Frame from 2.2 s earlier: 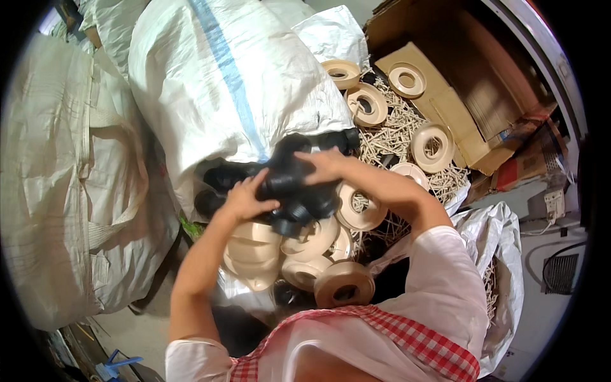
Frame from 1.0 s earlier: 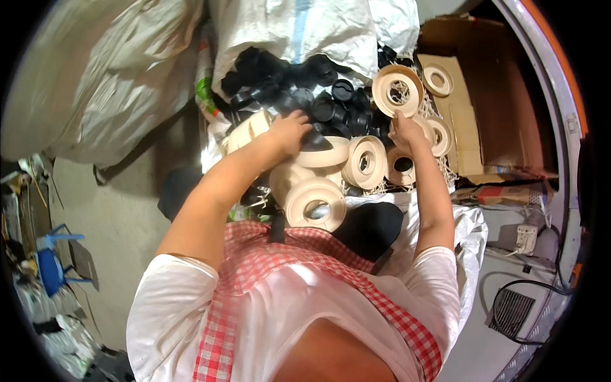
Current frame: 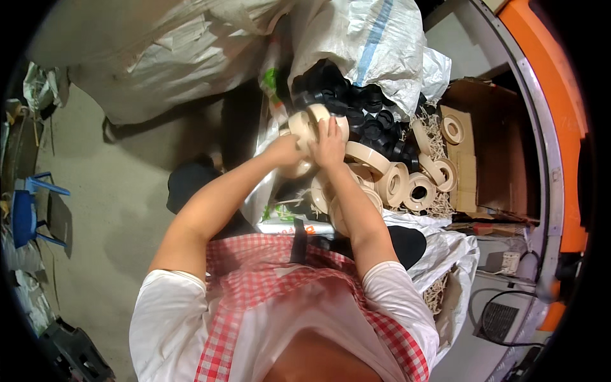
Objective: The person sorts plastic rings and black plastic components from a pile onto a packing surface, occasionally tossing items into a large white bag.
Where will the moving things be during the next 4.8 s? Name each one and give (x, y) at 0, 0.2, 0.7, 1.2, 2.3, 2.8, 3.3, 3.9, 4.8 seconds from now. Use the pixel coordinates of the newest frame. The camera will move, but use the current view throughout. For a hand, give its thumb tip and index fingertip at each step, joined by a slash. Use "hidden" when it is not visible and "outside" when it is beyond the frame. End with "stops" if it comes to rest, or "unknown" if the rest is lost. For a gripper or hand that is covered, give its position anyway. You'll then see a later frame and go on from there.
beige plastic ring: (302, 129) (310, 132) (314, 132) (299, 88) (324, 93) stops
beige plastic ring: (320, 122) (322, 128) (323, 127) (313, 93) (313, 145) (299, 132) (272, 160) (282, 180) (282, 180)
beige plastic ring: (292, 162) (292, 162) (292, 162) (292, 162) (292, 162) (301, 151) (311, 139) (306, 115) (313, 123)
beige plastic ring: (338, 129) (333, 127) (334, 132) (329, 132) (329, 132) (329, 132) (329, 132) (355, 129) (351, 134)
black plastic cap: hidden hidden hidden (362, 158) (330, 143) hidden hidden hidden hidden
left hand: (304, 157)/(305, 142) (303, 154)/(314, 132) (305, 122)/(296, 111) (293, 85)/(296, 82) (320, 164)/(325, 143) (304, 150)/(304, 129) (276, 143)/(270, 137) (284, 120)/(284, 110) (319, 132)/(316, 115)
right hand: (313, 144)/(322, 120) (319, 136)/(340, 117) (374, 129)/(376, 126) (353, 162)/(361, 161) (314, 165)/(319, 140) (310, 154)/(308, 157) (314, 151)/(320, 141) (349, 127)/(355, 121) (404, 127)/(405, 117)

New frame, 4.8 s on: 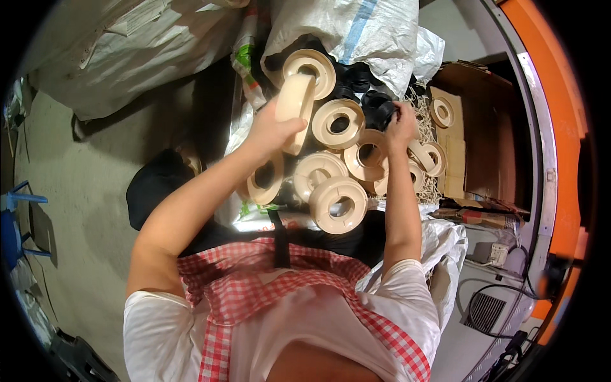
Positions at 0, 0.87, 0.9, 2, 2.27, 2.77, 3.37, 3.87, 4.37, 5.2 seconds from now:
beige plastic ring: (295, 113) (306, 132) (300, 135) (307, 133) (302, 132) (286, 130) (292, 130) (269, 177) (274, 180) (274, 180)
beige plastic ring: (338, 123) (338, 123) (338, 123) (338, 123) (338, 123) (338, 123) (338, 123) (344, 121) (329, 127) (303, 108)
black plastic cap: (386, 113) (321, 138) (314, 145) (318, 137) (315, 137) (309, 136) (302, 135) (271, 178) (274, 177) (278, 175)
left hand: (303, 124)/(299, 101) (314, 146)/(313, 121) (314, 141)/(316, 124) (314, 153)/(312, 128) (311, 155)/(309, 128) (289, 147)/(290, 124) (302, 156)/(304, 126) (271, 155)/(262, 140) (302, 130)/(298, 126) (315, 127)/(307, 102)
right hand: (397, 113)/(398, 102) (313, 151)/(313, 127) (311, 159)/(311, 132) (314, 147)/(311, 142) (309, 152)/(319, 134) (287, 156)/(295, 132) (304, 139)/(299, 138) (330, 150)/(331, 140) (315, 151)/(315, 142) (307, 131)/(316, 125)

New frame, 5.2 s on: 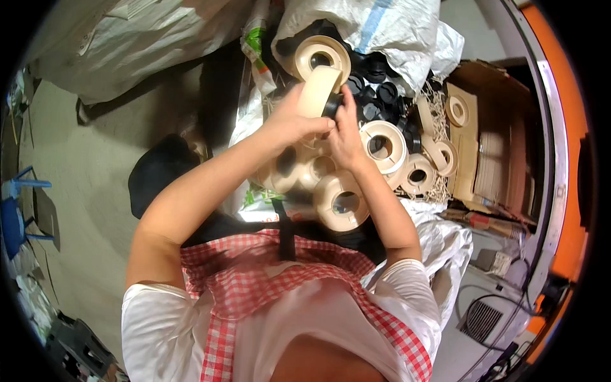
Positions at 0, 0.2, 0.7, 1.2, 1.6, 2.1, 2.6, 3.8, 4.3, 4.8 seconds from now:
beige plastic ring: (318, 97) (326, 137) (327, 119) (319, 145) (331, 125) (317, 148) (328, 128) (330, 132) (326, 129) (298, 174)
black plastic cap: (333, 105) (332, 150) (342, 127) (325, 156) (342, 133) (322, 160) hidden hidden hidden (297, 176)
left hand: (329, 119)/(322, 91) (340, 139)/(345, 120) (332, 144)/(332, 114) (336, 136)/(336, 130) (332, 151)/(334, 122) (329, 143)/(331, 130) (332, 151)/(332, 128) (335, 155)/(337, 131) (330, 153)/(328, 123) (294, 153)/(285, 143)
right hand: (320, 121)/(330, 115) (333, 154)/(342, 145) (331, 140)/(344, 119) (325, 163)/(327, 139) (337, 140)/(331, 134) (321, 166)/(324, 142) (327, 156)/(339, 130) (325, 160)/(342, 130) (329, 148)/(338, 134) (341, 235)/(338, 203)

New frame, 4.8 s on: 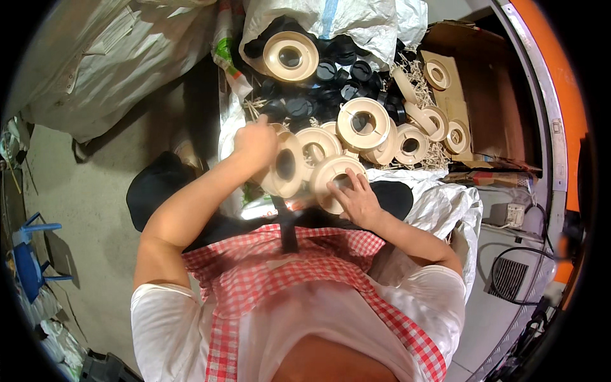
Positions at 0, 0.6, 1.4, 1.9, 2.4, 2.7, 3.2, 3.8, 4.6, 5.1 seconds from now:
beige plastic ring: (338, 183) (302, 79) (301, 95) (302, 98) (321, 105) (307, 104) (323, 146) (312, 132) stops
beige plastic ring: (363, 123) (363, 123) (363, 123) (363, 123) (363, 123) (363, 123) (358, 105) (299, 91) (321, 135) (322, 107)
black plastic cap: hidden (309, 81) (323, 106) (326, 110) hidden hidden hidden hidden hidden hidden
black plastic cap: hidden hidden hidden hidden hidden hidden hidden (348, 120) (335, 140) (338, 115)
left hand: (278, 144)/(268, 137) (269, 92)/(268, 74) (316, 104)/(317, 84) (323, 110)/(325, 95) (330, 132)/(324, 109) (316, 119)/(306, 98) (318, 120)/(312, 111) (313, 101)/(305, 83) (336, 126)/(338, 118) (334, 131)/(328, 107)
right hand: (343, 215)/(332, 183) (341, 80)/(315, 81) (322, 94)/(328, 83) (321, 117)/(316, 101) (328, 131)/(324, 117) (341, 127)/(348, 119) (352, 128)/(370, 114) (362, 116)/(367, 108) (331, 149)/(328, 126) (333, 129)/(327, 118)

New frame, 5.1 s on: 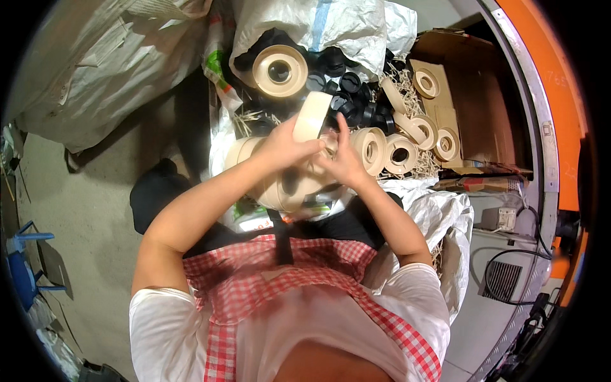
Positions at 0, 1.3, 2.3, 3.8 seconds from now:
beige plastic ring: (311, 121) (303, 186) stops
beige plastic ring: (367, 151) (290, 96) (327, 109) (325, 115)
black plastic cap: (327, 129) (304, 186) stops
black plastic cap: hidden (348, 119) (343, 118) (334, 121)
left hand: (323, 145)/(317, 121) (302, 104)/(288, 84) (338, 134)/(331, 101) (327, 136)/(319, 101)
right hand: (323, 143)/(316, 132) (354, 117)/(363, 111) (336, 127)/(351, 98) (321, 139)/(344, 103)

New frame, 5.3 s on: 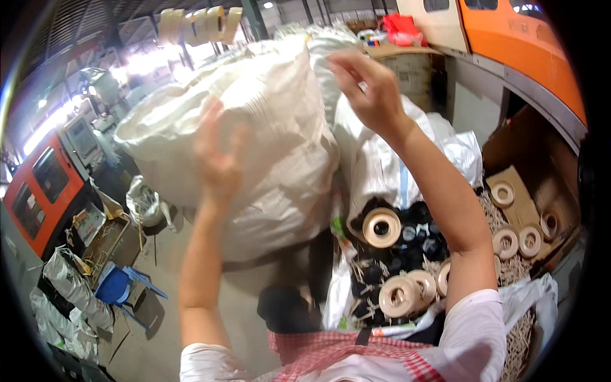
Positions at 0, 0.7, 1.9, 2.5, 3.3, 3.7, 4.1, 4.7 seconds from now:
beige plastic ring: (382, 227) (382, 225) (337, 232) (366, 252) (368, 253) (352, 274) (346, 278) (346, 278)
beige plastic ring: (399, 296) (399, 296) (399, 296) (399, 296) (399, 296) (402, 295) (359, 229) (376, 261)
black plastic cap: hidden hidden (393, 235) (368, 251) (374, 250) (363, 262) (349, 275) hidden
left hand: (242, 128)/(219, 105) (341, 239)/(339, 235) (337, 231)/(330, 230) (367, 253)/(371, 244) (373, 262)/(373, 251) (359, 266)/(348, 252) (366, 246)/(364, 231) (376, 251)/(380, 248)
right hand: (335, 82)/(330, 66) (377, 246)/(378, 232) (394, 247)/(398, 236) (368, 266)/(375, 243) (380, 257)/(385, 255) (407, 290)/(413, 273) (391, 268)/(386, 256) (391, 252)/(389, 249)

